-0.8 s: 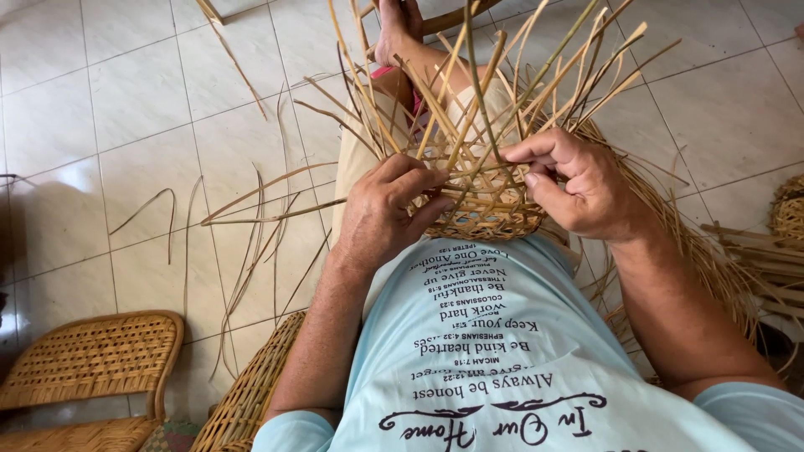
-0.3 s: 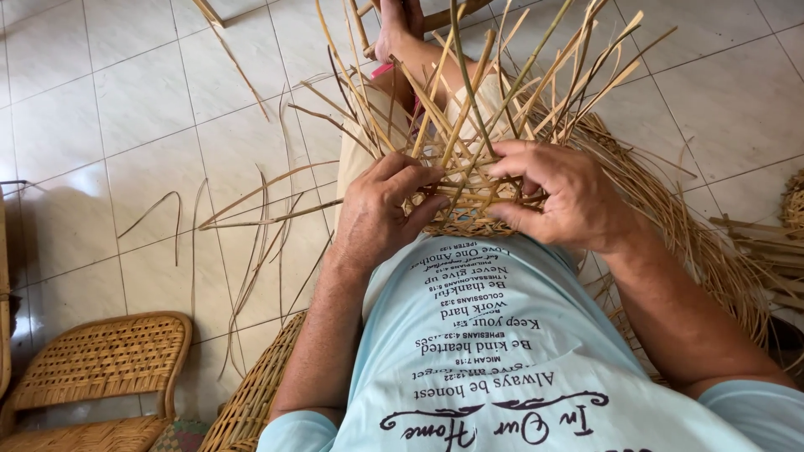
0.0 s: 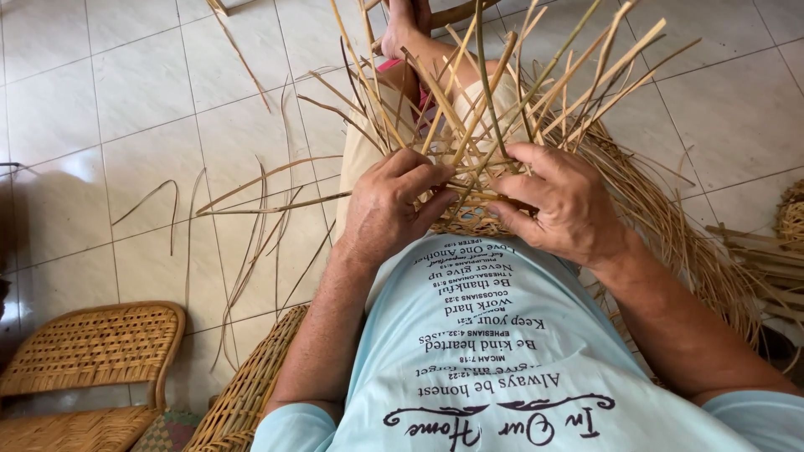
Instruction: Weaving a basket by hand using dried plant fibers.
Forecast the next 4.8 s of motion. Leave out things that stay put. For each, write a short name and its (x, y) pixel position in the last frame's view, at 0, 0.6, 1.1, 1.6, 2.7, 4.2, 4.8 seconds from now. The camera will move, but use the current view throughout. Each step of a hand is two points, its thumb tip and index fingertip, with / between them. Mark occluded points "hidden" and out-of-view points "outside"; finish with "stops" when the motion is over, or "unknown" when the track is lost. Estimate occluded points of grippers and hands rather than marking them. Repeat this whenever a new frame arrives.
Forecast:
partly woven fiber basket: (477, 192) (480, 194) (494, 193) (495, 189) (495, 187) (491, 191) (496, 198)
left hand: (455, 191)/(452, 176) (463, 185)/(446, 188) (477, 186)/(484, 161) (465, 186)/(474, 158) (502, 168)/(501, 145) (492, 159)/(494, 164) (499, 188)/(491, 174)
right hand: (498, 202)/(497, 191) (497, 208)/(500, 193) (532, 181)/(518, 176) (517, 163)/(509, 151) (535, 131)/(534, 131) (516, 168)/(515, 148) (489, 165)/(498, 164)

